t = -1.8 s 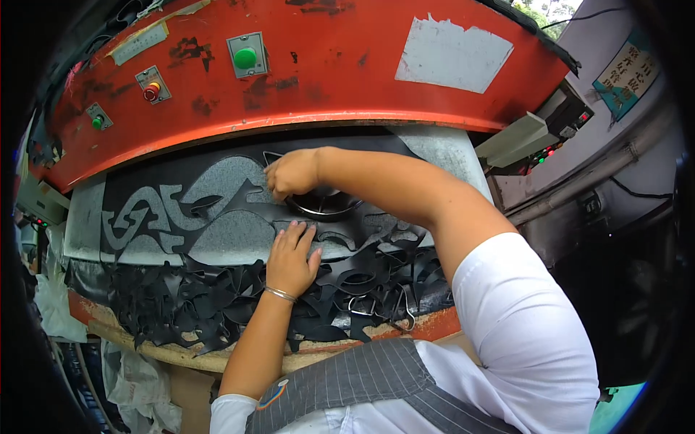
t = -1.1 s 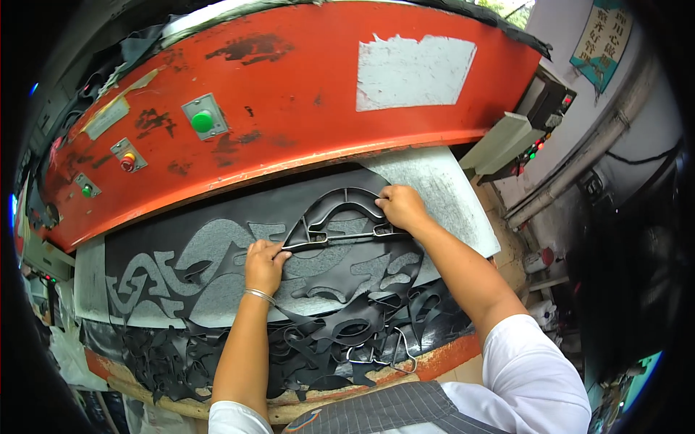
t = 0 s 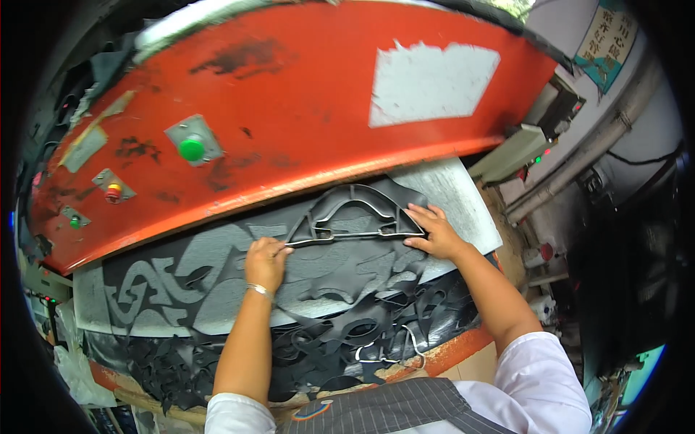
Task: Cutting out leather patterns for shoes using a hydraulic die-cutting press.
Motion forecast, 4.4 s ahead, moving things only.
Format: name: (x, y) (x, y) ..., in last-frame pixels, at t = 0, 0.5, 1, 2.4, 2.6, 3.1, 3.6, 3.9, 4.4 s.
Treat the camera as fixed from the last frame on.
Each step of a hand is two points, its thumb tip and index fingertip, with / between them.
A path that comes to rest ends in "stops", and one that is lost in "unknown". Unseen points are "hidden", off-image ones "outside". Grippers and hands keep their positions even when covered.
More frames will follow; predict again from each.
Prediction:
large arch-shaped steel cutting die: (353, 217) hidden hidden (358, 350) (330, 418) outside outside outside outside
sliding press table with white cutting board: (285, 266) (285, 266) (280, 299) (261, 270) stops
left hand: (290, 251)/(284, 245) (86, 281)/(73, 285) (270, 411)/(266, 403) (268, 400)/(278, 375) outside/(330, 430) outside outside outside outside
right hand: (407, 246)/(405, 210) (216, 299)/(234, 244) (328, 424)/(320, 405) (409, 328)/(397, 337) (362, 416)/outside outside outside outside outside

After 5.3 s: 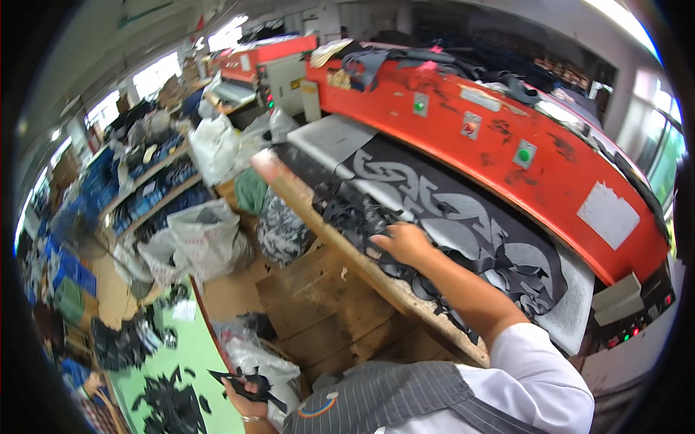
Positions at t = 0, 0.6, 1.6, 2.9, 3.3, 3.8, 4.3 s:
large arch-shaped steel cutting die: (356, 226) (383, 220) stops
bunch of cut black leather pieces: (250, 385) (269, 314) hidden hidden hidden hidden hidden
left hand: (219, 378)/(237, 383) (273, 313)/(281, 322) (452, 265)/(460, 256) (205, 342)/(201, 345) (374, 225)/(375, 218) (394, 242)/(395, 230) (395, 232)/(397, 223)
right hand: (374, 241)/(390, 237) (433, 234)/(441, 219) (493, 251)/(490, 233) (509, 289)/(514, 278) (531, 330)/(534, 325) (568, 229)/(569, 225) (578, 121)/(582, 117)

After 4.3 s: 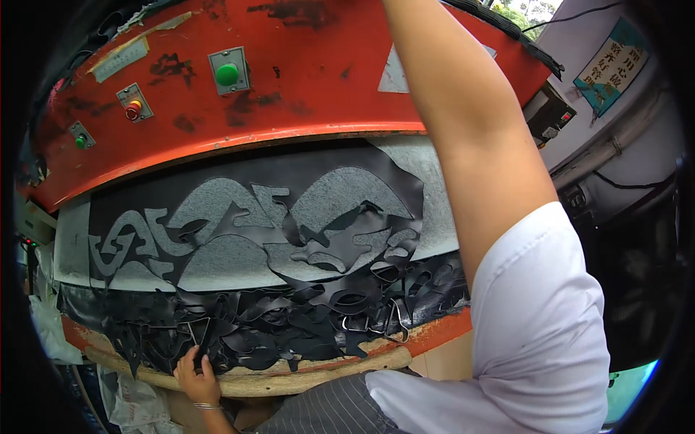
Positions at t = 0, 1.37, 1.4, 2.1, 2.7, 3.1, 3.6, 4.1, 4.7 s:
small oval cutting die: hidden (409, 206) (410, 206) (410, 184) (409, 194) (414, 203) hidden hidden (412, 186)
sliding press table with white cutting board: (266, 258) (266, 258) (266, 258) (266, 258) (266, 258) (266, 258) (266, 258) (261, 265) (281, 259)
left hand: (204, 360)/(195, 349) (200, 354)/(194, 350) (200, 353)/(194, 349) (202, 352)/(195, 351) (202, 350)/(191, 347) (151, 304)/(133, 288) (79, 228)/(66, 215) (268, 387)/(265, 379) (267, 368)/(261, 370)
right hand: outside (412, 214)/(401, 190) (414, 212)/(402, 189) (408, 192)/(420, 184) (404, 208)/(418, 188) (393, 220)/(423, 191) (196, 186)/(222, 153) (356, 234)/(361, 229) (415, 184)/(422, 189)

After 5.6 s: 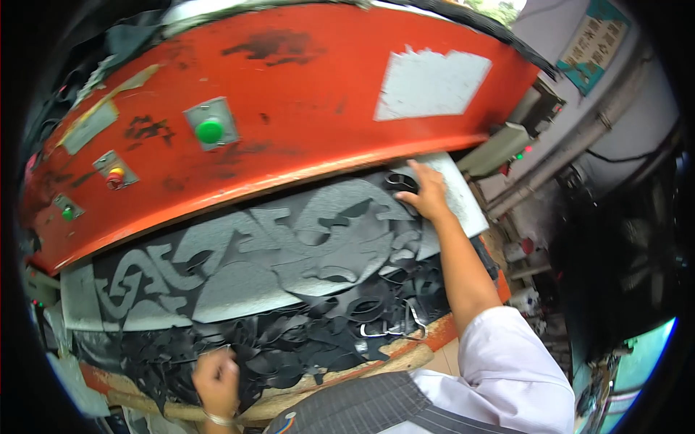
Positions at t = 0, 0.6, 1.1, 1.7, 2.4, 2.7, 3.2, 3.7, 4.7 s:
small oval cutting die: (402, 182) hidden hidden (414, 180) (323, 369) stops
black leather sheet: (261, 250) (261, 250) (261, 250) (261, 250) (269, 244) (266, 236) (256, 236) (259, 248) (253, 245)
sliding press table with white cutting board: (280, 284) (280, 284) (250, 288) (273, 276) stops
left hand: (232, 364)/(228, 357) (87, 298)/(78, 283) (333, 411)/(330, 405) (337, 410)/(332, 406) (113, 281)/(106, 277) (108, 271)/(104, 278) (109, 281)/(106, 285) (119, 319)/(116, 327) (197, 390)/(198, 380)
right hand: (402, 190)/(413, 163) (199, 228)/(208, 198) (396, 237)/(402, 225) (405, 184)/(421, 174) (308, 391)/(297, 364) (351, 235)/(367, 221) (399, 188)/(391, 176) (428, 225)/(420, 212) (394, 295)/(399, 288)

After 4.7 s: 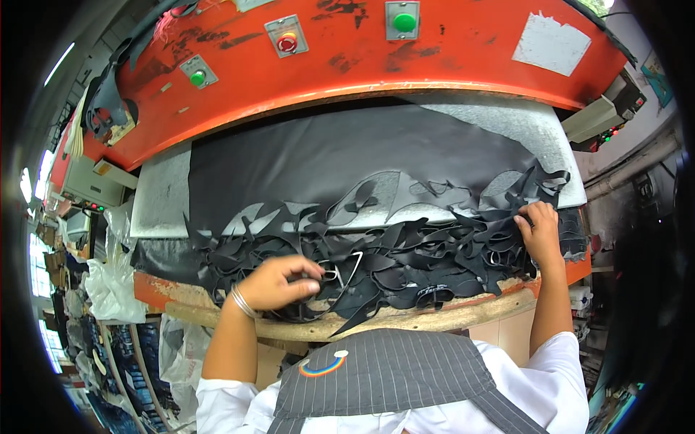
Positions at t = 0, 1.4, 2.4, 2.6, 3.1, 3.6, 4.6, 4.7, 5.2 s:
large arch-shaped steel cutting die: (323, 282) (243, 290) (233, 190) (234, 194) (230, 197) hidden hidden (185, 206) (207, 211)
sliding press table with white cutting board: (358, 206) (358, 206) (358, 206) (358, 206) (358, 206) (358, 206) (289, 199) (289, 198) (298, 218)
left hand: (316, 290)/(317, 279) (185, 221)/(189, 209) (194, 193)/(182, 173) (192, 193)/(182, 172) (190, 196)/(180, 173) (182, 198)/(188, 189) (200, 295)/(200, 295) (201, 298)/(200, 298) (208, 244)/(201, 229)
right hand: (519, 219)/(524, 213) (215, 307)/(214, 299) (238, 220)/(241, 182) (242, 218)/(249, 188) (240, 220)/(251, 193) (465, 69)/(490, 70) (278, 318)/(271, 303) (278, 316)/(275, 300) (193, 216)/(194, 213)

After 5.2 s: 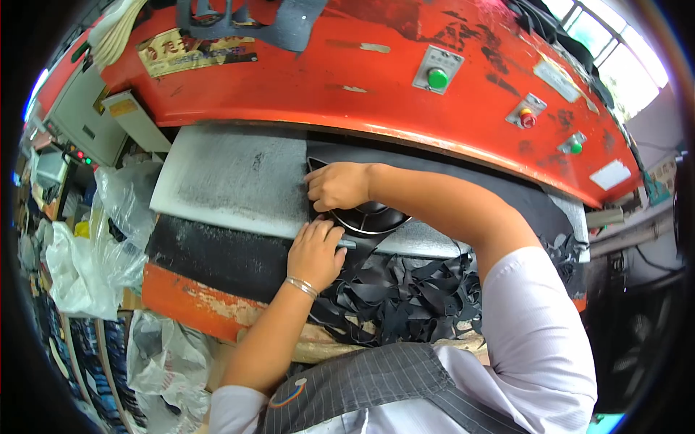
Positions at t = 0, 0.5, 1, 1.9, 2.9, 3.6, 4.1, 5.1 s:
large arch-shaped steel cutting die: (362, 208) (410, 148) (405, 177) (419, 174) hidden (424, 208) (408, 184) (497, 188)
sliding press table with white cutting board: (364, 230) (364, 230) (364, 230) (364, 230) (364, 230) (389, 223) stops
left hand: (343, 251)/(340, 229) (335, 197)/(331, 181) (339, 186)/(340, 176) (338, 187)/(338, 181) (427, 307)/(404, 311) (378, 354)/(365, 349) (376, 163)/(377, 154) (457, 215)/(440, 181)
right hand: (327, 208)/(324, 205) (455, 149)/(460, 149) (438, 176)/(440, 173) (451, 218)/(457, 191) (536, 259)/(552, 240) (425, 366)/(427, 345) (396, 303)/(391, 281) (497, 220)/(502, 162)

